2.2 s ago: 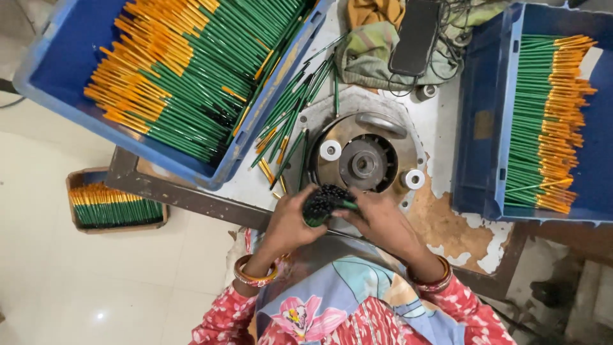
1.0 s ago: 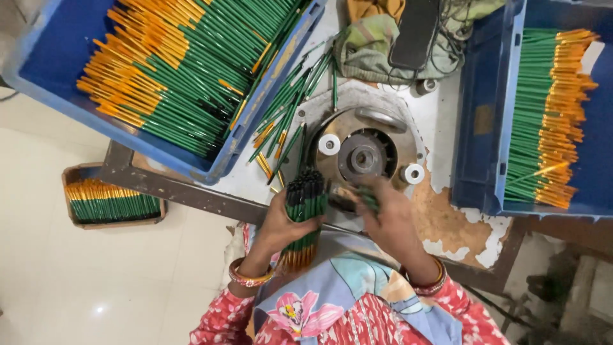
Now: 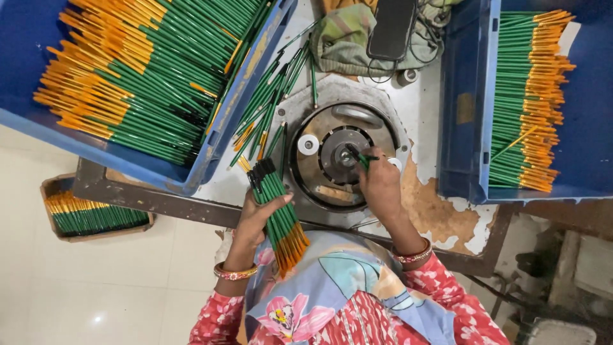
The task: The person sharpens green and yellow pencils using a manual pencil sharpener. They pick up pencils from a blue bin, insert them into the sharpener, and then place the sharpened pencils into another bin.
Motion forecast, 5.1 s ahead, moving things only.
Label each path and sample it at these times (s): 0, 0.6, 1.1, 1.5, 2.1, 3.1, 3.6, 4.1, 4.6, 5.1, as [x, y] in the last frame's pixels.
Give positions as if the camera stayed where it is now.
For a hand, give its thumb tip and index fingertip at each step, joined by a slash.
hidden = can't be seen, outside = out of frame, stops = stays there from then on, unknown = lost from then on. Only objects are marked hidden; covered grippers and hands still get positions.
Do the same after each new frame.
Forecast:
large bundle of green and yellow brushes: [278, 216] [286, 207] [276, 214] [281, 221] [294, 215] [274, 214] [293, 206] [272, 222] [273, 217] [291, 209]
small bunch of green and yellow brushes: [368, 163] [408, 174] [369, 165] [364, 164] [396, 185] [364, 163] [327, 206] [364, 173] [361, 164] [350, 202]
left hand: [283, 196]/[280, 187] [304, 208]/[302, 190] [279, 191]/[278, 186] [296, 208]/[289, 192] [313, 217]/[303, 197] [284, 195]/[280, 186] [305, 220]/[297, 198] [277, 193]/[271, 184] [281, 197]/[276, 190] [305, 214]/[294, 191]
right hand: [359, 164]/[364, 153] [381, 183]/[387, 176] [366, 170]/[367, 153] [359, 169]/[358, 155] [366, 186]/[370, 176] [358, 169]/[365, 153] [331, 213]/[330, 191] [370, 177]/[372, 153] [358, 171]/[363, 151] [346, 207]/[352, 193]

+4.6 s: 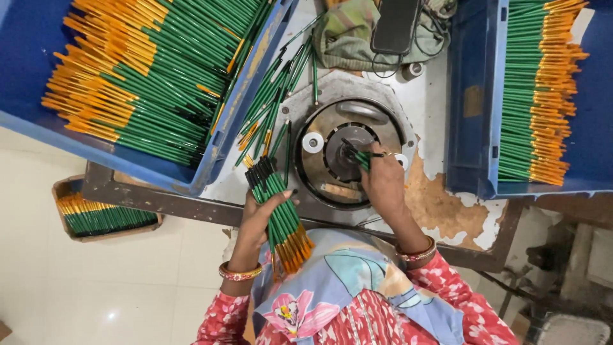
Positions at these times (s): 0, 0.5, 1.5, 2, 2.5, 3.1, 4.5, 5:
large bundle of green and yellow brushes: [279, 215] [296, 207] [278, 222] [279, 202] [281, 212] [307, 205] [285, 212] [284, 215]
small bunch of green and yellow brushes: [366, 161] [355, 199] [365, 163] [419, 181] [368, 164] [344, 206] [399, 182] [373, 168]
left hand: [286, 195]/[280, 188] [310, 212]/[299, 189] [291, 205]/[285, 194] [298, 196]/[285, 180] [291, 196]/[286, 187] [317, 217]/[315, 195] [306, 209]/[300, 196] [291, 196]/[288, 188]
right hand: [363, 168]/[367, 148] [351, 204]/[356, 190] [362, 170]/[368, 147] [383, 181]/[385, 170] [362, 168]/[373, 146] [346, 211]/[350, 197] [369, 190]/[374, 178] [365, 173]/[368, 153]

